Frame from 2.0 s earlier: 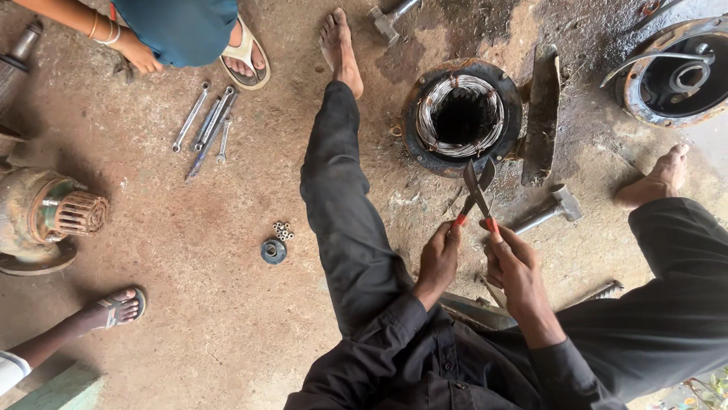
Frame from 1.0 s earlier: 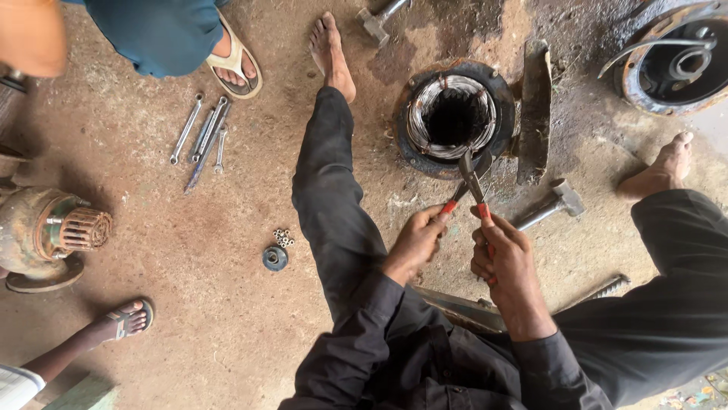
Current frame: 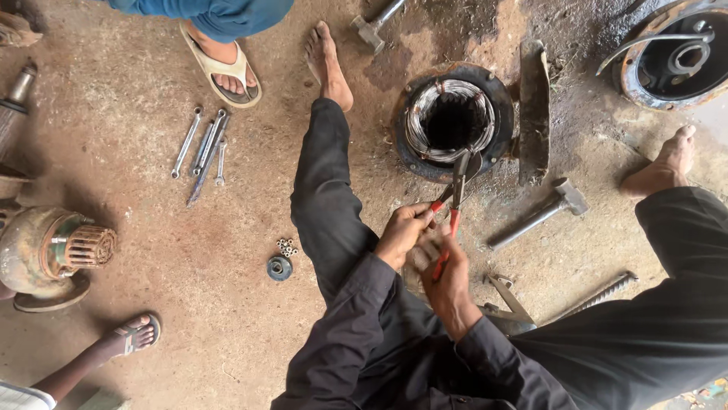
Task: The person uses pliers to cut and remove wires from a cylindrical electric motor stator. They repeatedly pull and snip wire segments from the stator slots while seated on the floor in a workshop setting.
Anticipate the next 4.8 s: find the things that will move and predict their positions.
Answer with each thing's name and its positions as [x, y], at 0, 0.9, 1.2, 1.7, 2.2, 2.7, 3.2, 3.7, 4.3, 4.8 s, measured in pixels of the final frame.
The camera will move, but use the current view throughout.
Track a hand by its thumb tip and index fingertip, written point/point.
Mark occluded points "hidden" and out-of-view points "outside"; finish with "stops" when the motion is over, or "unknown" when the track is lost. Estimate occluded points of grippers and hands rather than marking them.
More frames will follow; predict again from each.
red-handled metal snips: [454, 199] [689, 211] [565, 216] [585, 218] [488, 222] [485, 196] [481, 184] [484, 177] [489, 170] [483, 167]
left hand: [432, 211]/[443, 209] [454, 163]/[453, 147] [460, 133]/[461, 132] [451, 219]/[458, 197] [477, 224]/[487, 226] [487, 199]/[498, 198] [489, 185]/[502, 180] [491, 181]/[505, 174] [489, 177]/[506, 167] [485, 172]/[504, 162]
right hand: [444, 230]/[429, 229] [619, 234]/[605, 244] [553, 253]/[539, 250] [548, 264]/[529, 249] [491, 272]/[478, 253] [498, 223]/[496, 214] [484, 204]/[487, 197] [485, 193]/[493, 190] [491, 178]/[513, 184] [479, 170]/[505, 185]

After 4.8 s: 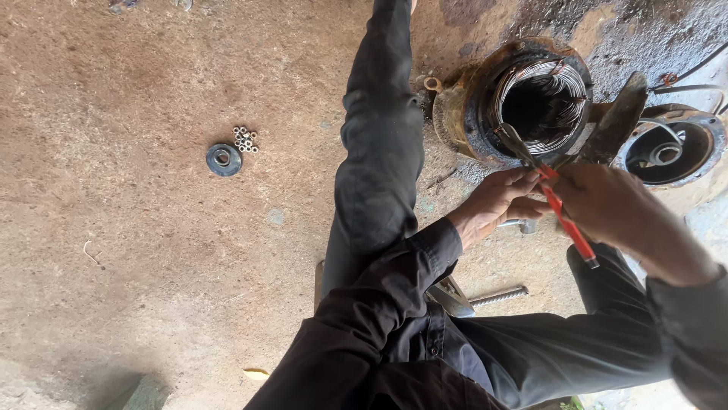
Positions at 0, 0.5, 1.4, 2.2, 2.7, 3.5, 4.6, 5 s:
red-handled metal snips: [539, 173] [515, 177] [484, 172] [490, 173] [482, 173] [534, 259] [531, 206] [531, 196]
left hand: [532, 177]/[548, 176] [511, 187]/[521, 179] [484, 168]/[502, 167] [492, 167]/[512, 173] [488, 171]/[496, 178] [457, 248]/[455, 250] [537, 133]/[531, 124] [541, 134]/[529, 130]
right hand: [551, 178]/[557, 201] [515, 197]/[513, 197] [457, 199]/[473, 190] [454, 223]/[480, 221] [455, 212]/[482, 201] [508, 288]/[514, 263] [519, 251]/[501, 227] [517, 239]/[502, 226]

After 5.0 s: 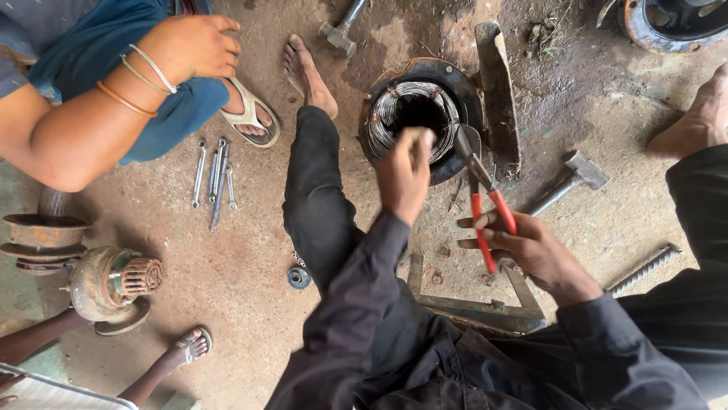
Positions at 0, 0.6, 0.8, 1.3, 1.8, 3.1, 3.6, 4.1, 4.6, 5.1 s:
red-handled metal snips: [481, 184] [467, 184] [464, 170] [466, 166] [467, 166] [548, 225] [511, 196] [497, 195] [494, 163] [491, 168]
left hand: [429, 139]/[430, 137] [446, 202]/[457, 210] [446, 190]/[461, 196] [448, 177]/[466, 181] [455, 175]/[470, 183] [444, 142]/[435, 135] [449, 119]/[442, 118] [477, 192]/[461, 162] [491, 176]/[490, 189] [498, 184]/[503, 199]
right hand: [491, 235]/[477, 227] [491, 214]/[482, 212] [489, 201]/[480, 200] [474, 193]/[469, 191] [470, 194]/[450, 214] [531, 272]/[517, 252] [509, 242]/[499, 235] [512, 215]/[495, 237] [524, 183]/[508, 212] [514, 180]/[507, 215]

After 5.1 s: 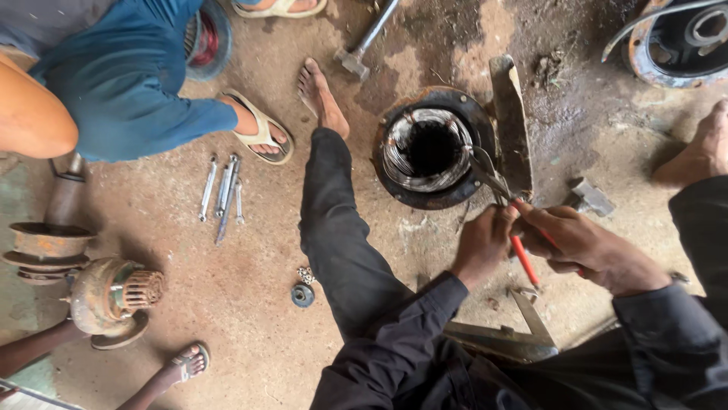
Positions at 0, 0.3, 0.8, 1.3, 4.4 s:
red-handled metal snips: [504, 195] [500, 191] [486, 196] [491, 196] [528, 202]
left hand: [511, 210]/[515, 225] [505, 199]/[517, 219] [498, 203]/[487, 229] [490, 192]/[480, 206] unknown
right hand: [528, 207]/[521, 241] [520, 212]/[508, 235] [497, 221]/[493, 221] [490, 247]/[478, 237] [486, 242]/[479, 208]

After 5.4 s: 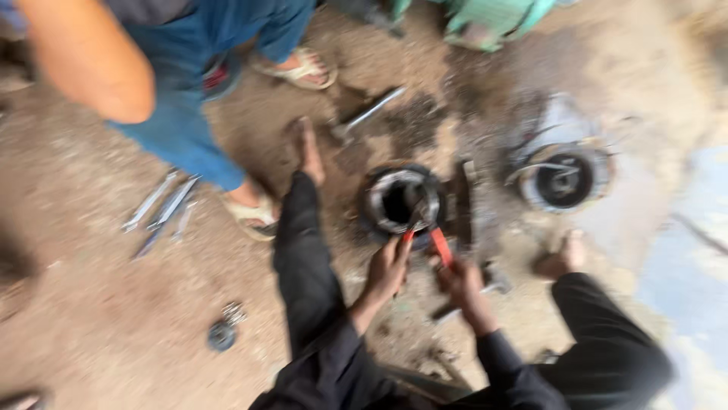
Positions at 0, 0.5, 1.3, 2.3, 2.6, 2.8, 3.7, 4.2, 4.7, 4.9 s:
red-handled metal snips: [423, 222] [402, 204] [402, 211] [409, 206] [411, 205] [436, 197] [429, 201] [436, 193] [427, 193] [425, 193]
left hand: [409, 240]/[413, 242] [392, 221]/[397, 227] [392, 234]/[400, 237] [405, 223]/[425, 236] [409, 224]/[423, 228] [429, 206]/[444, 204] [427, 206]/[447, 203] [435, 196]/[456, 194] [428, 204]/[441, 213] [422, 208]/[436, 215]
right hand: [439, 257]/[432, 258] [421, 230]/[420, 231] [427, 243]/[424, 237] [445, 216]/[441, 216] [455, 201]/[450, 203] [463, 196]/[453, 191] [453, 238]/[456, 207] [463, 221]/[445, 201] [457, 225]/[453, 214] [442, 222]/[436, 194]

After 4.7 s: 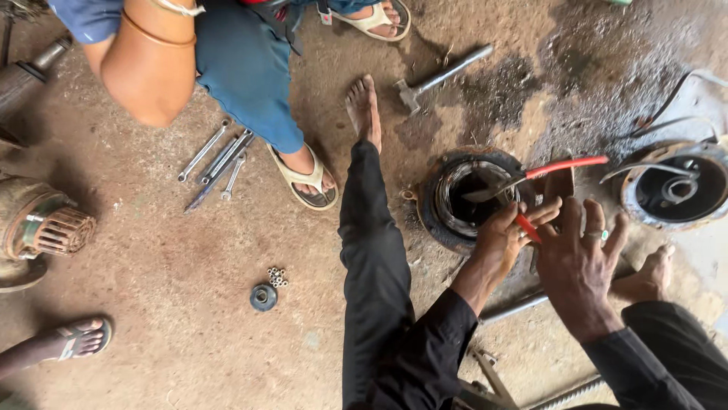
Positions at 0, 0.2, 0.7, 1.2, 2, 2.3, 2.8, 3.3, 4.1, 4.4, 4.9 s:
red-handled metal snips: [512, 191] [508, 189] [494, 200] [493, 197] [498, 200] [499, 200] [490, 192] [506, 214] [490, 226] [490, 241] [479, 242]
left hand: [510, 203]/[523, 217] [500, 206]/[517, 218] [485, 209]/[496, 229] [484, 205]/[499, 221] [491, 210]/[503, 226] [501, 209]/[504, 224] [490, 199]/[501, 207] [490, 219]/[492, 214] [492, 250]/[476, 240] [492, 264]/[476, 254] [468, 249]/[462, 239]
right hand: [546, 240]/[543, 225] [528, 233]/[526, 197] [544, 192]/[542, 184] [545, 198]/[540, 188] [554, 208]/[548, 200] [551, 207]/[547, 197] [540, 199]/[537, 191] [541, 253]/[549, 240] [524, 264]/[532, 250] [522, 281]/[527, 266] [507, 290]/[512, 272]

